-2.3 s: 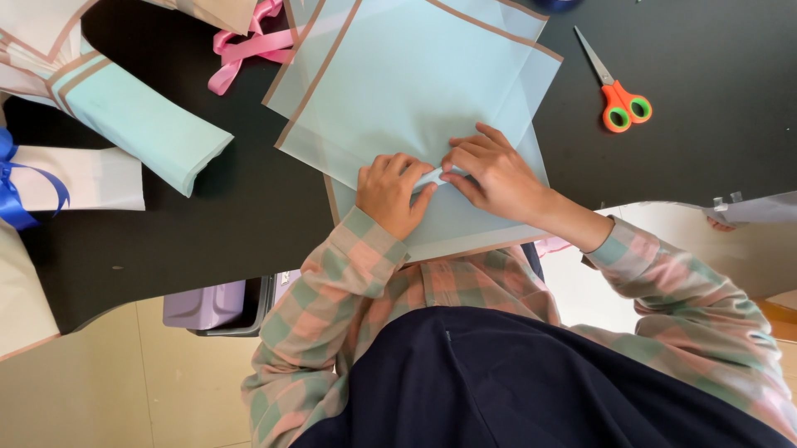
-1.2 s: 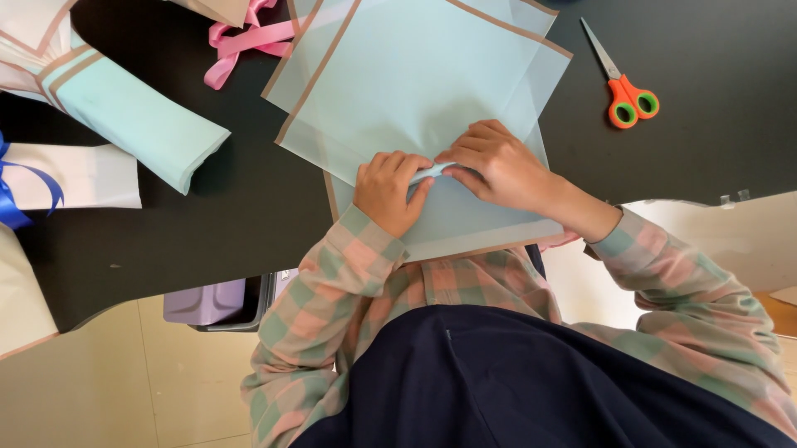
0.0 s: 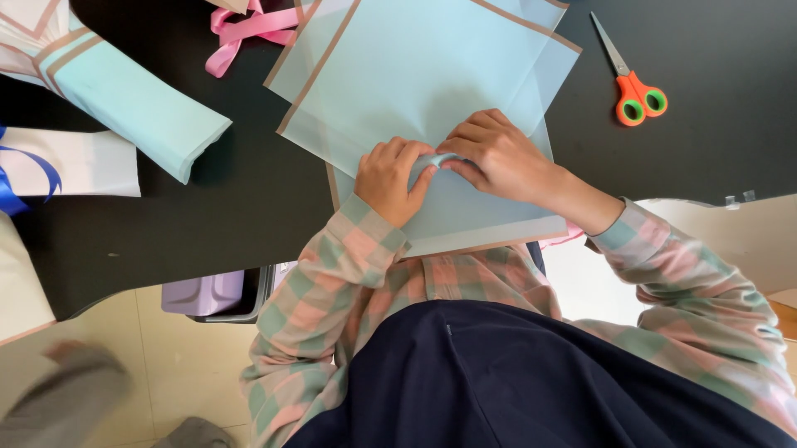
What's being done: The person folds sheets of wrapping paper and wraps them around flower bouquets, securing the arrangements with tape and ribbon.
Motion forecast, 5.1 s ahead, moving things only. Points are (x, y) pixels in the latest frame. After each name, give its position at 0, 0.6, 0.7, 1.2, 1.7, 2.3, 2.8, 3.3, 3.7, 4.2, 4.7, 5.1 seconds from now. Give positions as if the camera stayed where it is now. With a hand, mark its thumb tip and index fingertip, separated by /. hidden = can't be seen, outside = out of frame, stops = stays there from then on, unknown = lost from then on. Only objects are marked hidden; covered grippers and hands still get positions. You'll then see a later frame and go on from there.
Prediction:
light blue square wrapping sheet with brown border: (425, 83) (422, 81) (423, 80) (424, 79) (429, 71) (435, 67) (426, 59) (425, 66) (420, 65) (420, 63) (420, 61) (426, 57)
light blue square wrapping sheet with brown border: (408, 50) (409, 46) (410, 45) (411, 45) (419, 39) (423, 34) (414, 27) (412, 34) (408, 34) (410, 31) (411, 28) (418, 24)
left hand: (428, 169)/(428, 157) (424, 167)/(425, 154) (423, 165)/(424, 153) (421, 162)/(422, 145) (411, 159)/(414, 136) (404, 150)/(405, 130) (401, 140)/(403, 131) (305, 114)/(267, 71) (305, 98)/(279, 82) (298, 103)/(295, 104) (313, 100)/(295, 71) (321, 81)/(337, 67)
right hand: (444, 160)/(444, 153) (440, 149)/(442, 143) (441, 149)/(443, 143) (442, 150)/(445, 144) (441, 139)/(443, 133) (439, 124)/(441, 120) (438, 134)/(442, 126) (435, 131)/(440, 126) (434, 132)/(440, 127) (435, 130)/(438, 126) stops

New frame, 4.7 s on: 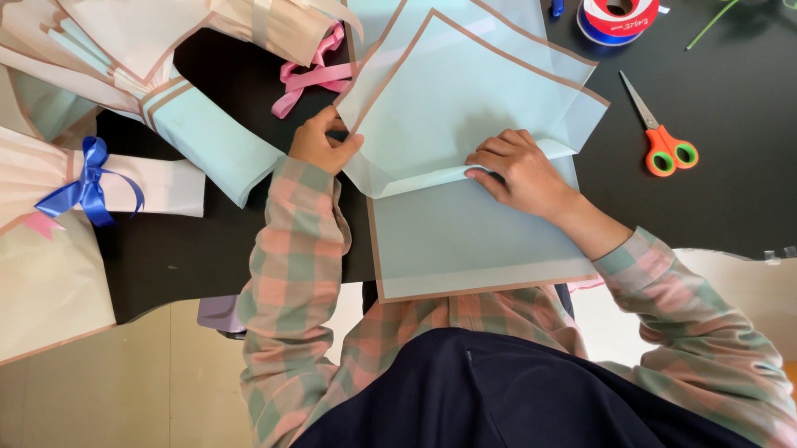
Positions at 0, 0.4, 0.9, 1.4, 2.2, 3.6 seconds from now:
left hand: (360, 139)/(346, 114) (371, 125)/(384, 112) (385, 152)/(384, 112) (387, 142)/(384, 127) (388, 143)/(392, 109) (358, 102)/(329, 67)
right hand: (469, 170)/(470, 166) (468, 168)/(468, 164) (467, 170)/(466, 165) (467, 170)/(468, 166) (465, 172)/(468, 166) (473, 192)/(477, 169)

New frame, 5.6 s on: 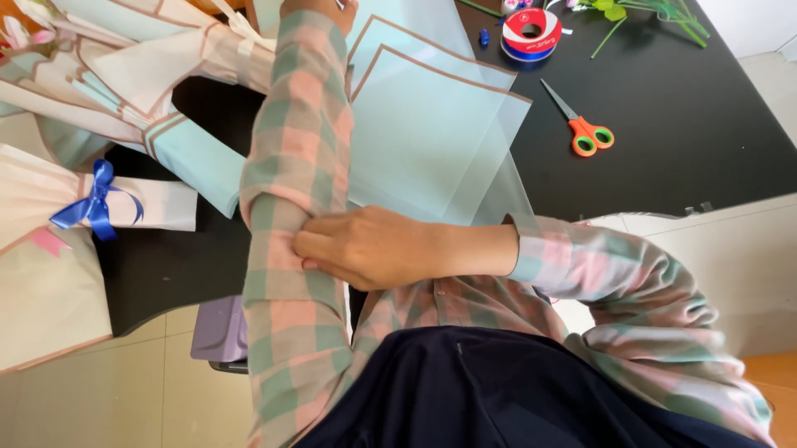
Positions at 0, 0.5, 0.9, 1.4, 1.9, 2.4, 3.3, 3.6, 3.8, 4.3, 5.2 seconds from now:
left hand: outside/(343, 13) outside (390, 131)/(376, 100) (361, 121)/(325, 97) (319, 115)/(311, 110) (311, 123)/(309, 116) (359, 121)/(340, 93) (360, 124)/(341, 94) (361, 121)/(346, 91) (423, 184)/(416, 120) (414, 168)/(409, 115)
right hand: (308, 266)/(318, 262) (364, 272)/(363, 272) (420, 86)/(414, 70) (421, 87)/(426, 59) (429, 79)/(439, 51) (424, 80)/(433, 58) (412, 92)/(420, 64) (412, 93)/(420, 64) (418, 89)/(418, 56) (542, 90)/(563, 88) (512, 113)/(531, 78)

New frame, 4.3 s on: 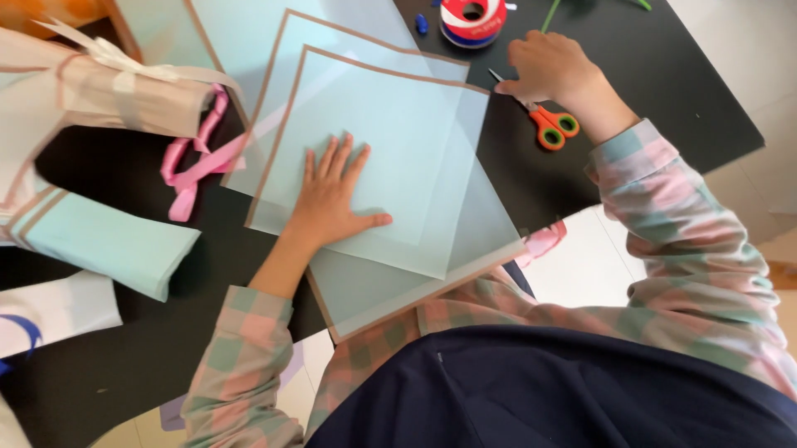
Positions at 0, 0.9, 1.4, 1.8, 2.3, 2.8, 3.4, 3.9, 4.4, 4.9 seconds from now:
light blue square wrapping sheet with brown border: (371, 162) (372, 169) (374, 168) (375, 175) (372, 164) (352, 146) (351, 154) (355, 153) (360, 150) (359, 147)
light blue square wrapping sheet with brown border: (351, 127) (359, 132) (358, 131) (360, 138) (357, 122) (335, 106) (332, 118) (333, 120) (339, 120) (339, 115)
left hand: (390, 219)/(365, 146) (376, 205)/(357, 143) (284, 160)/(229, 130) (283, 168)/(248, 150) (261, 165)/(233, 176) (241, 157)/(233, 155) (246, 168)/(214, 151) (322, 197)/(280, 139) stops
right hand: (498, 88)/(520, 83) (471, 121)/(485, 76) (457, 121)/(467, 76) (458, 124)/(480, 91) (454, 103)/(472, 93) (428, 88)/(444, 79) (425, 87)/(425, 30) (320, 154)/(298, 142) (316, 154)/(297, 153) (349, 134)/(345, 140)

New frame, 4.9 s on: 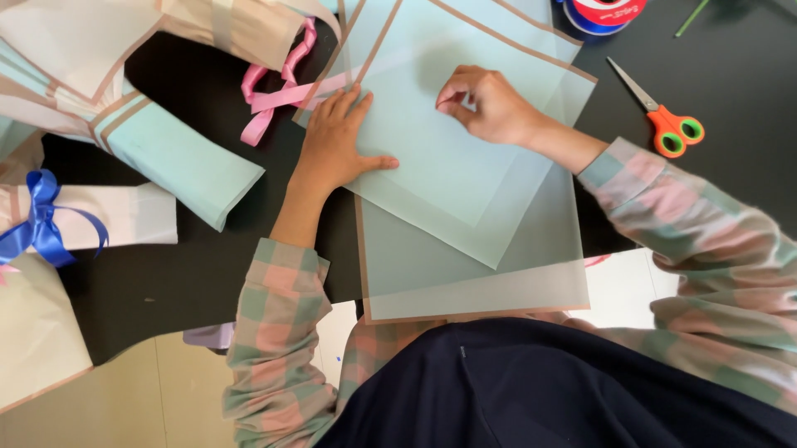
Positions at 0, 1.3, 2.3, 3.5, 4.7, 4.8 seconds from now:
orange and green scissors: (661, 118) (661, 118) (758, 127) (638, 160) stops
left hand: (397, 163)/(369, 93) (414, 157)/(407, 118) (420, 164)/(409, 116) (420, 161)/(414, 114) (408, 159)/(402, 115) (404, 158)/(397, 114)
right hand: (445, 105)/(440, 111) (719, 72)/(694, 58) (756, 119)/(787, 123) outside outside (688, 106)/(697, 56)

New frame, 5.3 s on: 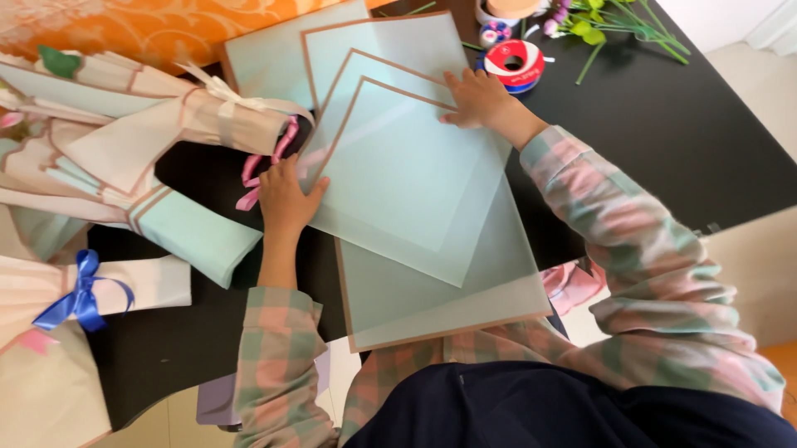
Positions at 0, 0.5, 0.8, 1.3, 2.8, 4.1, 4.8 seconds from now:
left hand: (325, 180)/(293, 157) (323, 183)/(299, 166) (323, 183)/(292, 192) (322, 173)/(309, 179) (406, 218)/(381, 162) (521, 318)/(526, 288) (423, 278)/(411, 240)
right hand: (440, 120)/(446, 77) (442, 128)/(458, 86) (462, 130)/(470, 102) (472, 128)/(474, 106) (419, 203)/(412, 164) unknown

